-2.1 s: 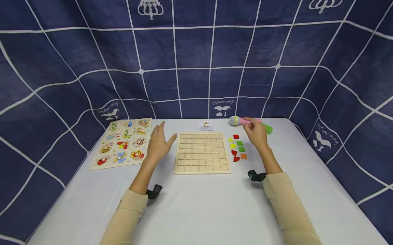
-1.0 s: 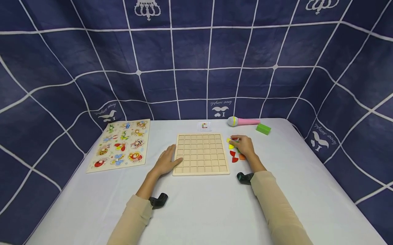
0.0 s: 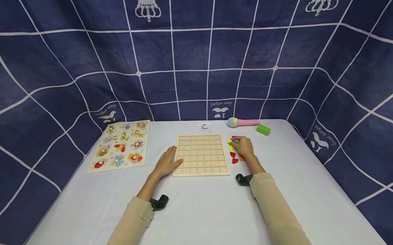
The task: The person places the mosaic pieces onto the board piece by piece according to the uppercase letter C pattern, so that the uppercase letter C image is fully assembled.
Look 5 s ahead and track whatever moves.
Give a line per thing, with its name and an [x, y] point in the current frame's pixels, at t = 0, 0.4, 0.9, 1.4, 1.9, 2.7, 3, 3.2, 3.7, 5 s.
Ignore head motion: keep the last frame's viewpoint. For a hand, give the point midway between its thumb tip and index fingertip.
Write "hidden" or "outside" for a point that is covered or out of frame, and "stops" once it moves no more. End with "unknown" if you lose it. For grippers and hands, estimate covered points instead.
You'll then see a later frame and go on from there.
yellow quarter-circle tile: [229, 141] [220, 135] [207, 138] [206, 142] stops
red square tile: [234, 137] [234, 137] [234, 137] [234, 137] [234, 137] [234, 137] [234, 137] [234, 137] [235, 138] [200, 141]
right hand: [229, 142] [219, 136] [206, 139] [205, 142] [204, 142] [229, 133] [238, 136] [237, 137] [236, 138] [199, 141]

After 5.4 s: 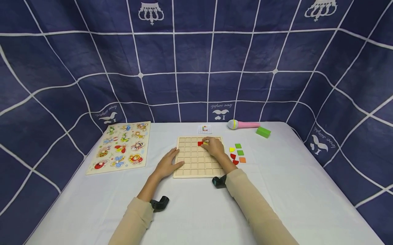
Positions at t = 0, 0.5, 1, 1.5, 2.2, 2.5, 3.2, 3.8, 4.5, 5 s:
yellow quarter-circle tile: [232, 150] [232, 150] [232, 150] [230, 147] [230, 146] [230, 146] [230, 146] [230, 146] [214, 139] [197, 139]
right hand: [200, 144] [222, 143] [232, 151] [229, 149] [232, 147] [229, 148] [228, 148] [230, 147] [213, 140] [196, 140]

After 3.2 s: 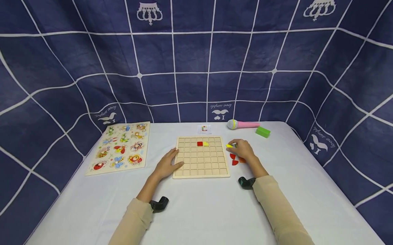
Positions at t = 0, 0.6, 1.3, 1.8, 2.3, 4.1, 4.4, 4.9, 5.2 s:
yellow quarter-circle tile: [229, 146] [230, 146] [213, 140] [197, 140] [193, 143] stops
right hand: [227, 148] [230, 147] [213, 140] [195, 140] [192, 144] [238, 144] stops

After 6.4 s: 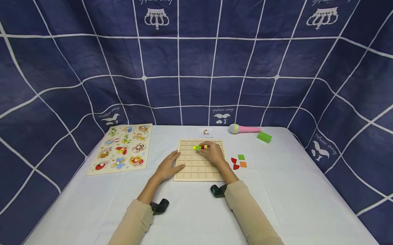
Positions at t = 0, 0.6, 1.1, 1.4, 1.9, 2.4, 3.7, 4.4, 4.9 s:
green square tile: [241, 157] [241, 157] [241, 157] [241, 157] [241, 157] [241, 157] [197, 152] [195, 157] [195, 157]
right hand: [197, 149] [194, 151] [196, 151] [209, 149] [240, 153] [242, 158] [196, 154] [194, 158] [202, 156]

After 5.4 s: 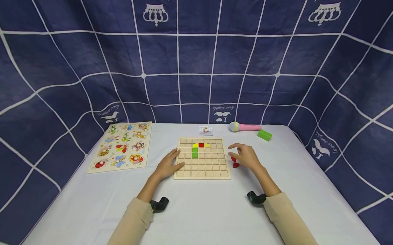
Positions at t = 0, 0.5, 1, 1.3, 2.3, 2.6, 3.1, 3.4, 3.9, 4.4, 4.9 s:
red quarter-circle tile: [233, 159] [233, 158] [234, 157] [235, 155] [210, 155] [200, 157] [195, 160] stops
right hand: [227, 152] [234, 159] [235, 157] [236, 158] [210, 158] [199, 159] [194, 162] [194, 162] [202, 161] [233, 160] [244, 164]

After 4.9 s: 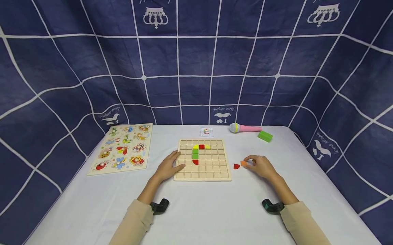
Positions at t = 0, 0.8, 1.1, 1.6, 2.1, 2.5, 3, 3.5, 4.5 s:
orange square tile: [244, 163] [215, 161] [205, 161] [202, 162] stops
red quarter-circle tile: [236, 166] [236, 166] [236, 166] [236, 166] [236, 166] [236, 166] [237, 164] [221, 162] [208, 162]
right hand: [244, 165] [213, 162] [203, 163] [200, 163] [212, 163] [230, 166] [234, 166] [218, 164] [205, 164]

